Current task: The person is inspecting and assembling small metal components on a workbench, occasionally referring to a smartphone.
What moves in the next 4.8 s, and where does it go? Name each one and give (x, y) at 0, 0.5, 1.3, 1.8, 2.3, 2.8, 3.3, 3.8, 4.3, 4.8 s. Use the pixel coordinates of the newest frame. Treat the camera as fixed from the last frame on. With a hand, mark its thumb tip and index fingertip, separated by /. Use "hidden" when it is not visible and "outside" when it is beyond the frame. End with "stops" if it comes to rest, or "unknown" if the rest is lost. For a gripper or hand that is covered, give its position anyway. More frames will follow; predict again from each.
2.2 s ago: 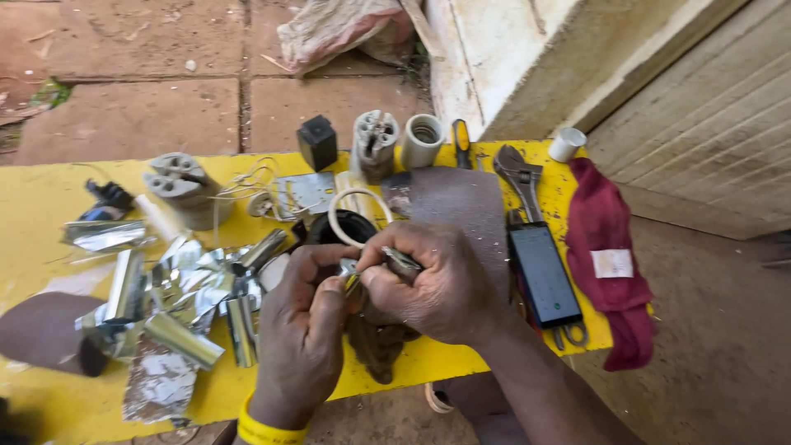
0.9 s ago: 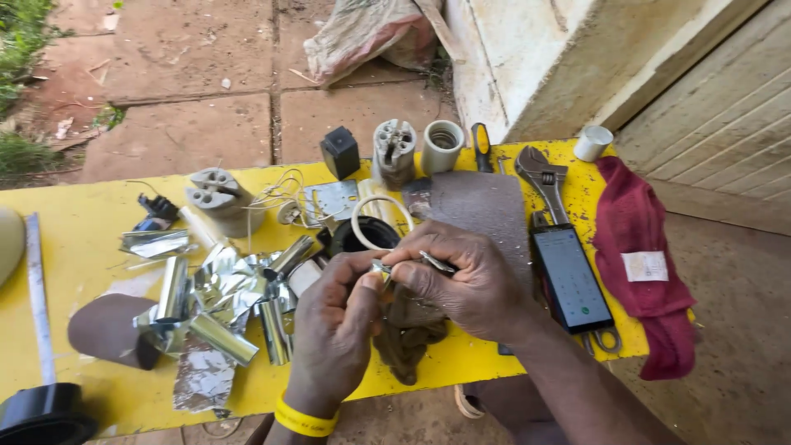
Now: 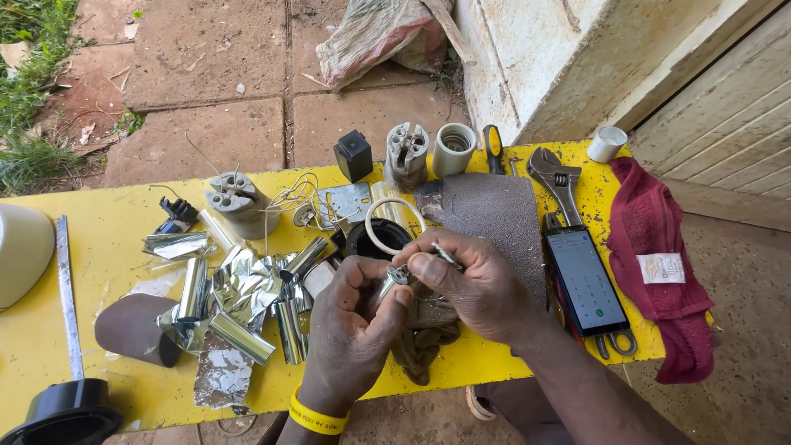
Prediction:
small foil-wound metal cylinder: (391, 287) (403, 276) (387, 284) (392, 291) (386, 282) (359, 280) (361, 277) (368, 285) (360, 271) (349, 283)
flat metal blade with blue markings: (446, 257) (448, 257) (453, 261) (444, 262) (456, 254) (467, 242) (448, 253) (434, 276) (415, 274) (402, 309)
small metal end cap with wire: (399, 274) (409, 269) (403, 261) (408, 275) (405, 263) (411, 254) (403, 278) hidden hidden hidden
left hand: (403, 290)/(393, 284) (417, 295)/(405, 274) (410, 292)/(389, 275) (421, 304)/(399, 282) (406, 288)/(384, 275) (380, 279)/(349, 274) (363, 287)/(349, 293) (375, 288)/(362, 299) (377, 288)/(352, 270) (366, 286)/(370, 273)
right hand: (416, 262)/(400, 266) (415, 254)/(405, 260) (411, 270)/(394, 238) (421, 263)/(412, 269) (425, 254)/(416, 251) (424, 247)/(418, 237) (420, 256)/(404, 241) (392, 284)/(386, 276) (406, 290)/(396, 262) (393, 282)/(384, 285)

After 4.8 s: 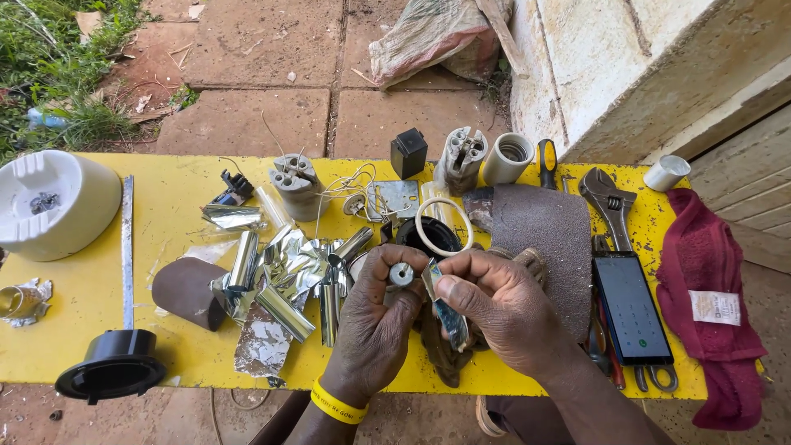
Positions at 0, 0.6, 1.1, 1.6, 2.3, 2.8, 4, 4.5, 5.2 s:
small foil-wound metal cylinder: (400, 276) (401, 282) (402, 284) (398, 280) (403, 279) (380, 266) (387, 262) stops
flat metal blade with blue markings: (446, 309) (440, 317) (443, 322) (433, 323) (435, 323) (526, 292) (668, 301) (661, 296) (668, 280)
left hand: (416, 281)/(423, 269) (427, 277)/(422, 280) (428, 276)/(422, 282) (431, 277)/(421, 280) (436, 279)/(425, 273) (409, 261)/(403, 246) (415, 252)/(407, 242) stops
right hand: (442, 281)/(429, 283) (429, 291)/(423, 288) (432, 292)/(428, 294) (426, 295)/(424, 292) (431, 289)/(426, 294) (524, 275)/(523, 272) (654, 303)/(646, 322) (646, 300)/(650, 323) (650, 281)/(644, 304)

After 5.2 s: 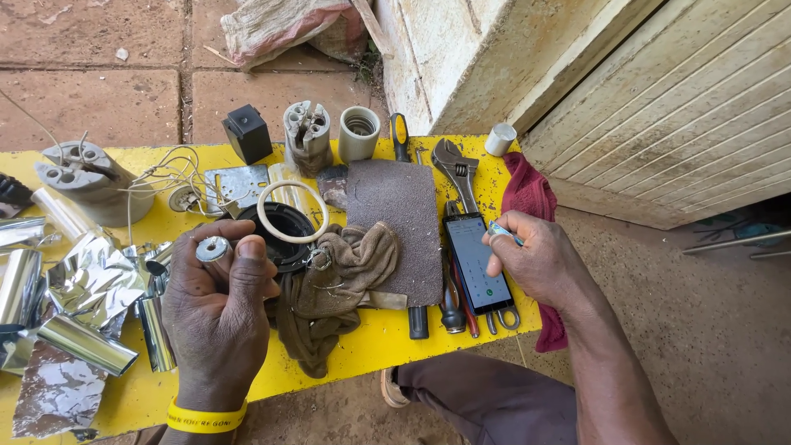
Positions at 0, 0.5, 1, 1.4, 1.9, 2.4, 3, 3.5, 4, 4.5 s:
small foil-wound metal cylinder: (218, 256) (218, 259) (212, 266) (197, 254) (208, 267) (198, 262) (192, 269) (184, 323) (197, 332) (207, 339)
flat metal blade with blue markings: (504, 234) (499, 232) (494, 228) (496, 224) (493, 236) (494, 204) (281, 243) (254, 305) (231, 311) (231, 319)
left hand: (252, 241)/(245, 234) (223, 249)/(255, 247) (182, 248)/(242, 269) (209, 232)/(212, 243) (163, 240)/(231, 248) (196, 252)/(202, 220) (142, 255)/(233, 247) (129, 260)/(220, 308) (158, 264)/(202, 312) (181, 264)/(215, 318)
right hand: (492, 236)/(490, 258) (488, 234)/(483, 252) (482, 233)/(478, 253) (491, 224)/(469, 223) (494, 242)/(476, 262) (484, 212)/(467, 196) (284, 248)/(251, 232) (244, 293)/(223, 295) (233, 309)/(219, 313) (237, 323)/(222, 319)

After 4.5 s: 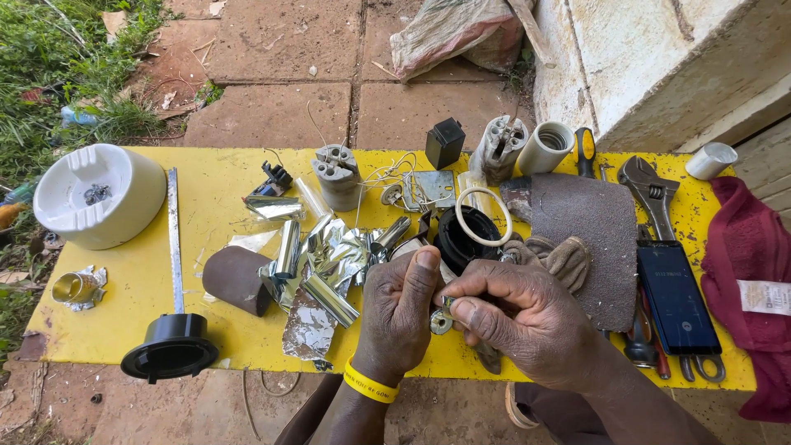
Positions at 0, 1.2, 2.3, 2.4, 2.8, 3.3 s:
small foil-wound metal cylinder: (439, 316) (441, 316) (441, 314) (441, 309) (442, 306) (447, 302)
flat metal blade with blue markings: (452, 304) (454, 305) (464, 303) (470, 301) (487, 303) (489, 300)
left hand: (430, 251)/(439, 300) (433, 250)/(434, 303) (430, 247)/(441, 299) (426, 246)/(442, 296) (421, 246)/(434, 292) (429, 247)/(422, 287)
right hand: (462, 308)/(441, 302) (460, 308)/(443, 302) (473, 304)/(450, 297) (478, 302)/(453, 296) (453, 327)/(448, 299) (467, 301)/(465, 300)

